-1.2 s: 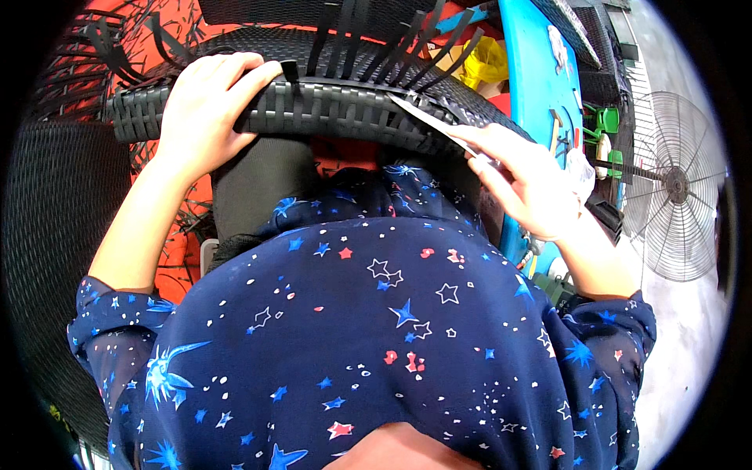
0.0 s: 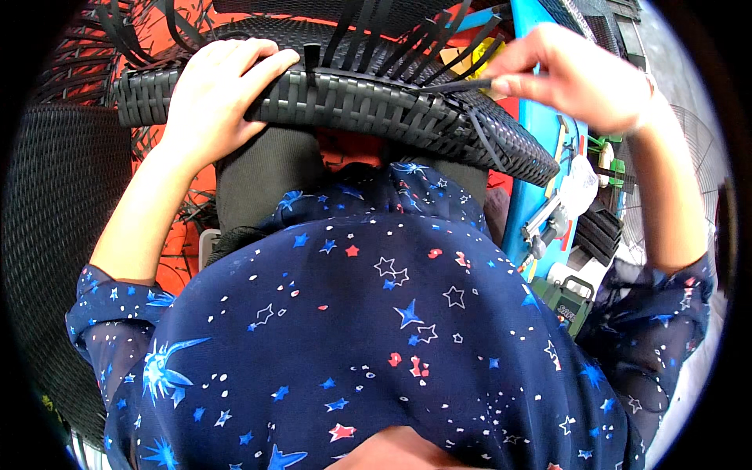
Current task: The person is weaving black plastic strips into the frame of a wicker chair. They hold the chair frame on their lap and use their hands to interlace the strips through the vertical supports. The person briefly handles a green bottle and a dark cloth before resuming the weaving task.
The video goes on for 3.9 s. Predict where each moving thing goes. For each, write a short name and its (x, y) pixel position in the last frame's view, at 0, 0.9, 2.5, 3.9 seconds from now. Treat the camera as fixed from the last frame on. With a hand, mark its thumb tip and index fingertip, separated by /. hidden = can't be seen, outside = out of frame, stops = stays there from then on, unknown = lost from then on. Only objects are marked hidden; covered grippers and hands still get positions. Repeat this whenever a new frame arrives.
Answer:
black wicker chair frame: (341, 103) (338, 105) (336, 101) (316, 107)
pointed metal weaving tool: hidden (446, 110) (409, 119) (439, 109)
black plastic strip: (461, 87) (477, 137) hidden hidden
left hand: (259, 101)/(294, 51) (257, 107)/(289, 57) (246, 102)/(271, 57) (277, 131)/(288, 74)
right hand: (500, 93)/(499, 86) (485, 135)/(482, 118) (423, 165)/(418, 130) (495, 158)/(471, 125)

